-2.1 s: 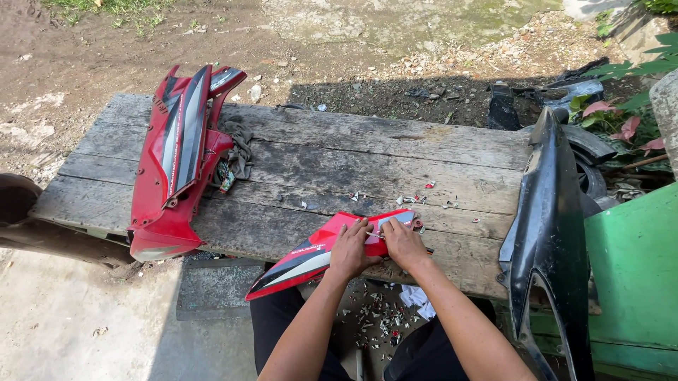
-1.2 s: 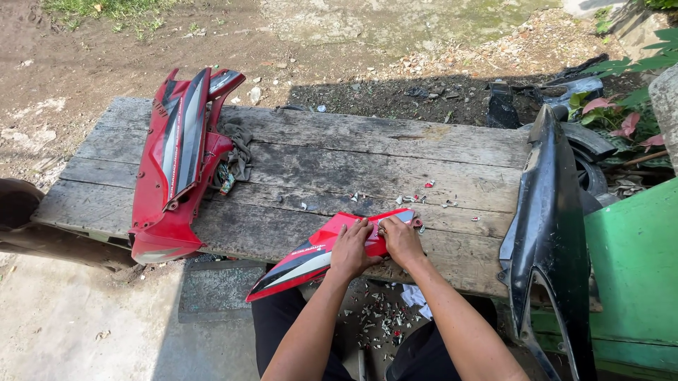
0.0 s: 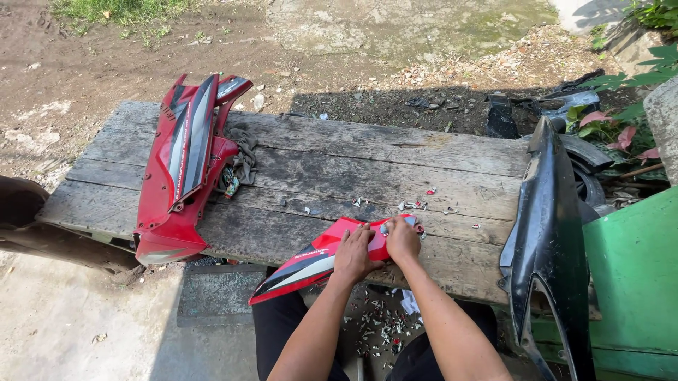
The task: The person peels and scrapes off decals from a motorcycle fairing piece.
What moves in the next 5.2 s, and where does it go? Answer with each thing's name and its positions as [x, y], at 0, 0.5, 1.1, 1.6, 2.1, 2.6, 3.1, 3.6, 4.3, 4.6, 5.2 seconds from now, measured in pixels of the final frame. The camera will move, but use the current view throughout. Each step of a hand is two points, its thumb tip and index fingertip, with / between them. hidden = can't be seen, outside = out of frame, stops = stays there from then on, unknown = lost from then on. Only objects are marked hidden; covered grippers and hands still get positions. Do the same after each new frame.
left hand: [382, 265]/[373, 234] [383, 260]/[383, 228] [387, 251]/[390, 239] [388, 241]/[390, 233] [393, 250]/[392, 223] [394, 254]/[394, 225] stops
right hand: [390, 224]/[389, 226] [406, 250]/[403, 245] [396, 247]/[396, 246] [411, 249]/[409, 247] [410, 264]/[405, 243] [407, 261]/[401, 254] [408, 260]/[400, 251] [407, 261]/[400, 253] [406, 260]/[400, 254] [407, 261]/[398, 254] [402, 249]/[402, 244]

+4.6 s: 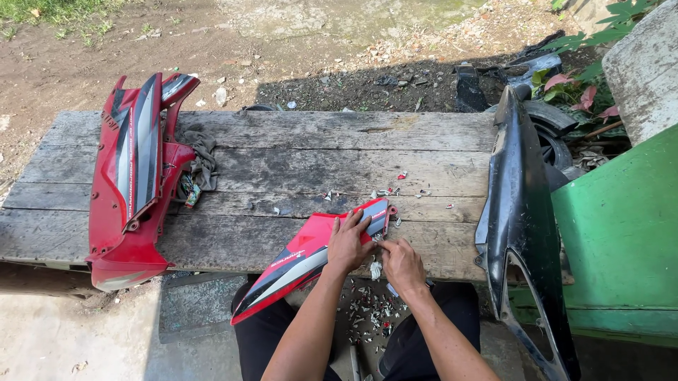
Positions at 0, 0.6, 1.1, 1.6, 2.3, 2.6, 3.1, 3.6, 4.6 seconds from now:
small orange-handled knife: [380, 243] [386, 241] [397, 243] [384, 244] stops
right hand: [385, 253]/[376, 247] [380, 242]/[380, 236] [395, 250]/[397, 240] [393, 254]/[382, 244] stops

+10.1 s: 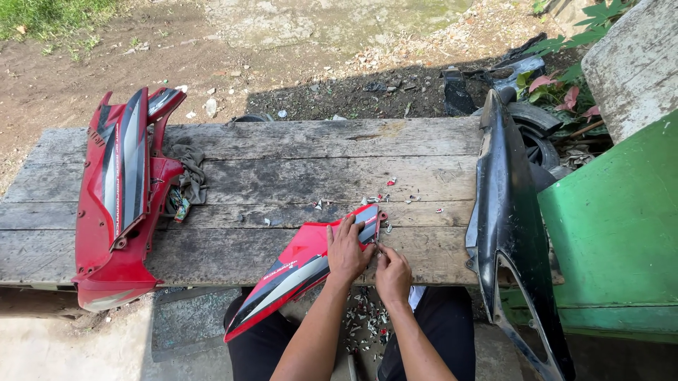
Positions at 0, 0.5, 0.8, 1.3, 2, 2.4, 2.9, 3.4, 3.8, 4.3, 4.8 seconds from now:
small orange-handled knife: [379, 249] [378, 249] [377, 248] [378, 248] [377, 249] [376, 249] [378, 248] [394, 246] [384, 239] [380, 242] [376, 245]
left hand: [373, 247]/[363, 225] [366, 239]/[364, 226] [372, 249]/[363, 225] [373, 249]/[363, 225] [372, 247]/[362, 225] [371, 247]/[363, 226] [371, 247]/[362, 227] [363, 239]/[359, 227] [365, 256]/[360, 226] [363, 257]/[359, 227] [359, 260]/[356, 230]
right hand: [382, 258]/[378, 245] [386, 259]/[379, 251] [385, 257]/[378, 251] [385, 257]/[376, 251] [381, 257]/[375, 248] [380, 257]/[375, 247] [379, 256]/[375, 245] [389, 252]/[387, 236] [378, 241]/[376, 240] [377, 231]/[377, 230] [371, 247]/[370, 244]

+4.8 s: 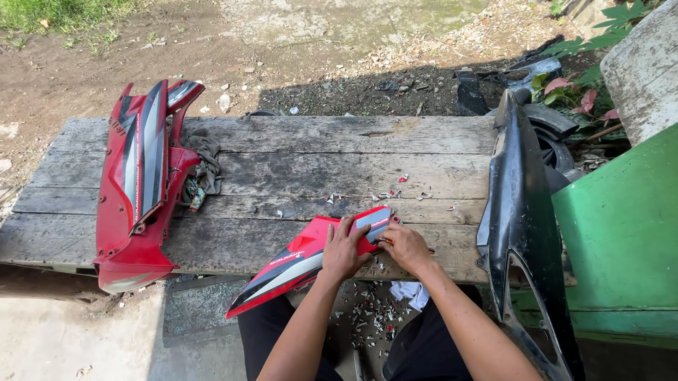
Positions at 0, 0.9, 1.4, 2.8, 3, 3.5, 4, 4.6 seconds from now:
small orange-handled knife: [386, 241] [390, 236] [381, 251] stops
right hand: [381, 243]/[380, 241] [390, 236]/[386, 236] [390, 264]/[381, 247] [383, 265]/[376, 254] stops

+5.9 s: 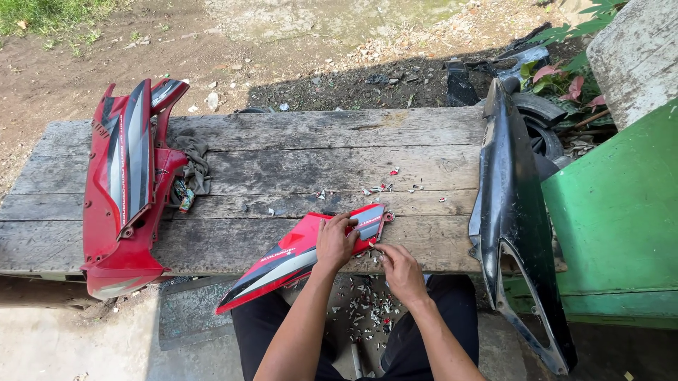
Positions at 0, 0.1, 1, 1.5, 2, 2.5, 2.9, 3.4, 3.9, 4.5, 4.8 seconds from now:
small orange-handled knife: [375, 247] [372, 248] [371, 246] [372, 245] [372, 250] [370, 245] [372, 246] [374, 246] [383, 239] [364, 233] [366, 232]
left hand: [358, 233]/[356, 223] [354, 237]/[357, 222] [365, 247]/[357, 223] [366, 246]/[355, 224] [363, 251]/[356, 223] [364, 247]/[358, 225] [365, 246]/[357, 226] [367, 246]/[356, 227] [359, 244]/[355, 223] stops
right hand: [382, 258]/[374, 247] [379, 258]/[370, 251] [376, 257]/[367, 250] [376, 257]/[370, 250] [380, 260]/[371, 254] [374, 254]/[368, 249] [375, 256]/[369, 249] [378, 254]/[372, 247] [376, 247]/[373, 236] [371, 237]/[368, 233] [364, 237]/[364, 232]

